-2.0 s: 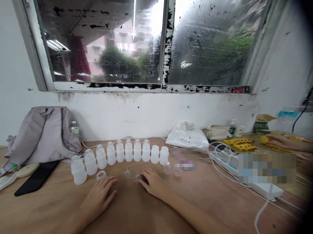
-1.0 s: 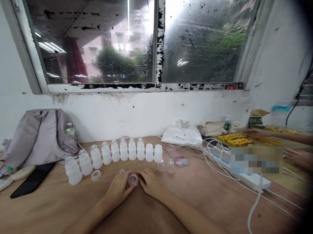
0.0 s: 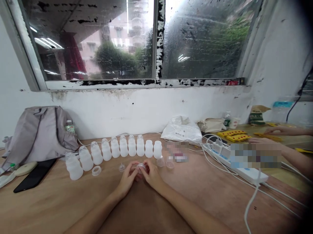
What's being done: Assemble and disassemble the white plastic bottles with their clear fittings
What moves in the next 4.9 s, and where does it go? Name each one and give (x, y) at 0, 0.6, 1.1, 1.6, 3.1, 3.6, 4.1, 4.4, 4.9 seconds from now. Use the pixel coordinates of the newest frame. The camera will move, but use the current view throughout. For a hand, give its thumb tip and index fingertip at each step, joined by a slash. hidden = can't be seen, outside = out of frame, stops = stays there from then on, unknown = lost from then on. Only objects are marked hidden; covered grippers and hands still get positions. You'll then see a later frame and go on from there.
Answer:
white plastic bottle: (149, 149) (149, 149) (149, 149) (148, 148) (137, 164) (137, 166) (137, 167) (140, 165) (133, 178)
white screw ring: (140, 167) (142, 168) (143, 170) (136, 166) (126, 160) (127, 158) (126, 159) (130, 156) (125, 167)
clear bottle nipple: (140, 167) (142, 167) (141, 169) (133, 167) (123, 158) (124, 156) (122, 156) (126, 153) (124, 157)
left hand: (139, 168)/(140, 165) (138, 179)/(142, 167) (137, 166)/(136, 164) (134, 164)/(134, 163) (126, 156)/(126, 155) (125, 153)/(124, 148) (127, 154)/(125, 151) (128, 155)/(128, 150) (131, 160)/(128, 158)
right hand: (142, 167)/(142, 167) (145, 169)/(144, 165) (144, 169)/(142, 164) (149, 151)/(150, 142) (142, 170)/(137, 157) (139, 166)/(137, 158) (140, 162)/(137, 161) (143, 158)/(136, 162) (131, 181)/(131, 173)

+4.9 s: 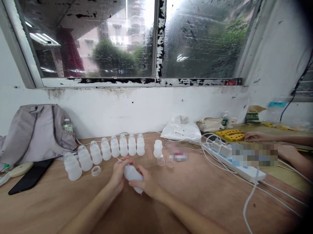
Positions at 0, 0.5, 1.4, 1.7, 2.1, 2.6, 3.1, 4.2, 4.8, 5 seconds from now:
white plastic bottle: (134, 178) (132, 177) (135, 171) (137, 174) (138, 173) (138, 175) (140, 156) (150, 147) stops
white screw ring: (126, 167) (125, 165) (137, 159) (140, 162) (143, 161) (140, 163) hidden (150, 139) stops
white screw ring: (96, 170) (96, 170) (96, 170) (96, 170) (96, 170) (96, 170) (96, 170) (117, 161) (121, 166) (121, 168)
clear bottle nipple: (125, 157) (123, 161) (136, 156) (141, 158) (144, 156) (142, 158) hidden hidden hidden hidden
clear dome cap: (161, 161) (161, 161) (155, 162) (150, 150) (144, 156) (141, 159) (143, 144) (150, 137) stops
left hand: (132, 159)/(129, 158) (135, 162)/(132, 162) (144, 175)/(138, 165) (143, 175)/(141, 165) (145, 177)/(142, 166) (143, 176)/(140, 170) (129, 172)/(127, 161) (122, 163)/(118, 155) (124, 164)/(124, 163) (122, 163)/(123, 165)
right hand: (132, 181)/(132, 173) (129, 186)/(129, 171) (156, 158)/(156, 155) (155, 148)/(153, 144) (147, 156)/(144, 151) (142, 157)/(140, 154) (144, 146)/(141, 141) (147, 156)/(143, 153) (147, 161)/(144, 157) (147, 161)/(144, 157)

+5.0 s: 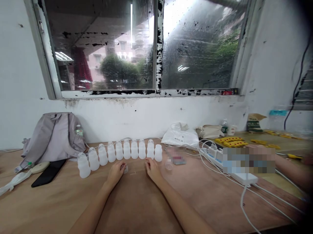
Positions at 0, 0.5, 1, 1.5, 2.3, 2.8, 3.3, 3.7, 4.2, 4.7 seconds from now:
white plastic bottle: (158, 153) (158, 153) (158, 153) (158, 153) (158, 153) (150, 158) (141, 163) (133, 168) (134, 166) (135, 169)
white screw ring: (125, 168) (134, 170) (137, 168) (140, 168) (129, 163) (128, 162) (127, 163) (123, 164) (124, 164) (125, 164)
clear bottle nipple: (126, 170) (133, 170) (137, 168) (140, 168) (128, 162) (127, 162) (127, 162) hidden hidden hidden
left hand: (126, 164)/(126, 167) (132, 164)/(133, 167) (136, 167)/(137, 166) (138, 179)/(141, 166) (127, 162)/(129, 164) (125, 162)/(128, 164) (125, 160)/(128, 165) (121, 159)/(124, 163) (122, 161)/(123, 163) (124, 162)/(123, 158)
right hand: (147, 163)/(145, 160) (136, 170)/(134, 165) (139, 167)/(139, 168) (142, 168)/(141, 165) (145, 162)/(147, 156) unknown

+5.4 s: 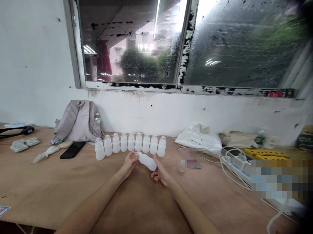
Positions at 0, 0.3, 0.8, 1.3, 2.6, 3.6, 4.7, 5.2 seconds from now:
white plastic bottle: (148, 162) (149, 163) (139, 165) (138, 162) (144, 173) (172, 154) (147, 164) (153, 163)
white screw ring: (139, 156) (140, 158) (135, 154) (139, 151) (149, 162) (175, 149) hidden hidden
clear bottle nipple: (136, 154) (137, 156) (134, 151) (140, 147) (151, 158) hidden hidden hidden
clear dome cap: (182, 166) (182, 166) (182, 166) hidden (151, 159) (177, 145) hidden hidden
left hand: (138, 155)/(137, 151) (140, 157)/(139, 152) (140, 156)/(140, 156) (137, 153)/(141, 154) (146, 163)/(149, 162) (147, 171)/(145, 160) (146, 160)/(145, 173) (148, 169)/(144, 161)
right hand: (152, 157)/(149, 163) (152, 158)/(150, 165) (148, 162)/(146, 162) (177, 159)/(179, 155) (153, 156)/(152, 155) (169, 156)/(174, 153) (159, 163)/(150, 155) (163, 164)/(158, 158)

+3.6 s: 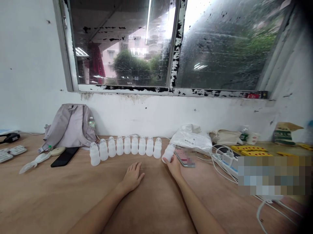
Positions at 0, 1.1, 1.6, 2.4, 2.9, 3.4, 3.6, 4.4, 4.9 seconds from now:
white plastic bottle: (168, 155) (144, 166) (151, 165) (173, 152) (156, 156) (137, 158) (129, 145) (129, 149) (130, 148)
white screw ring: (170, 150) hidden hidden hidden hidden (144, 154) (137, 143) (140, 154) (144, 162)
clear bottle nipple: hidden hidden hidden hidden hidden hidden (140, 139) (143, 151) (144, 161)
clear dome cap: (172, 146) hidden hidden hidden hidden hidden (155, 160) stops
left hand: (144, 173)/(142, 163) (143, 162)/(142, 176) (145, 172)/(141, 164) (160, 163)/(157, 158) (154, 168)/(153, 154) (135, 158)/(143, 168) (127, 151)/(135, 158) (127, 156)/(131, 167) (130, 161)/(129, 154)
right hand: (165, 158)/(169, 154) (155, 165)/(146, 157) (159, 166)/(154, 160) (167, 155)/(174, 151) (154, 157)/(152, 152) (142, 145)/(139, 149) (143, 144)/(140, 141) (144, 149)/(145, 154) (141, 157)/(141, 155)

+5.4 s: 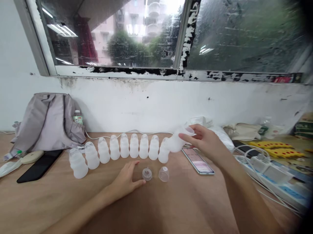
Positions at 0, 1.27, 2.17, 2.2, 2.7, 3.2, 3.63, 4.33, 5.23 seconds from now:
white plastic bottle: (164, 152) (164, 152) (164, 152) (164, 152) (146, 159) (133, 201) (125, 194) (131, 180) (123, 191)
white plastic bottle: (178, 140) (180, 159) stops
white screw ring: (166, 144) (166, 144) (160, 146) (160, 146) (156, 148) (147, 186) (139, 180) (140, 175) (140, 179)
white screw ring: (147, 174) (131, 181) (107, 177) (107, 177) (105, 177) stops
clear bottle nipple: (147, 172) (132, 178) (143, 176) (143, 176) (143, 176) hidden hidden hidden hidden
clear dome cap: (166, 140) (166, 140) (163, 143) (162, 143) (159, 146) (153, 181) (178, 171) (176, 176) hidden
left hand: (145, 182)/(141, 161) (134, 186)/(134, 182) (107, 180)/(110, 168) (108, 179)/(112, 167) (139, 180)/(134, 153) unknown
right hand: (178, 135)/(181, 134) (136, 180)/(136, 183) (158, 146)/(159, 135) (160, 145)/(161, 135) (156, 151)/(154, 143) (149, 182)/(145, 175) (179, 175)/(176, 165) (139, 178)/(138, 172) (146, 167)/(150, 174)

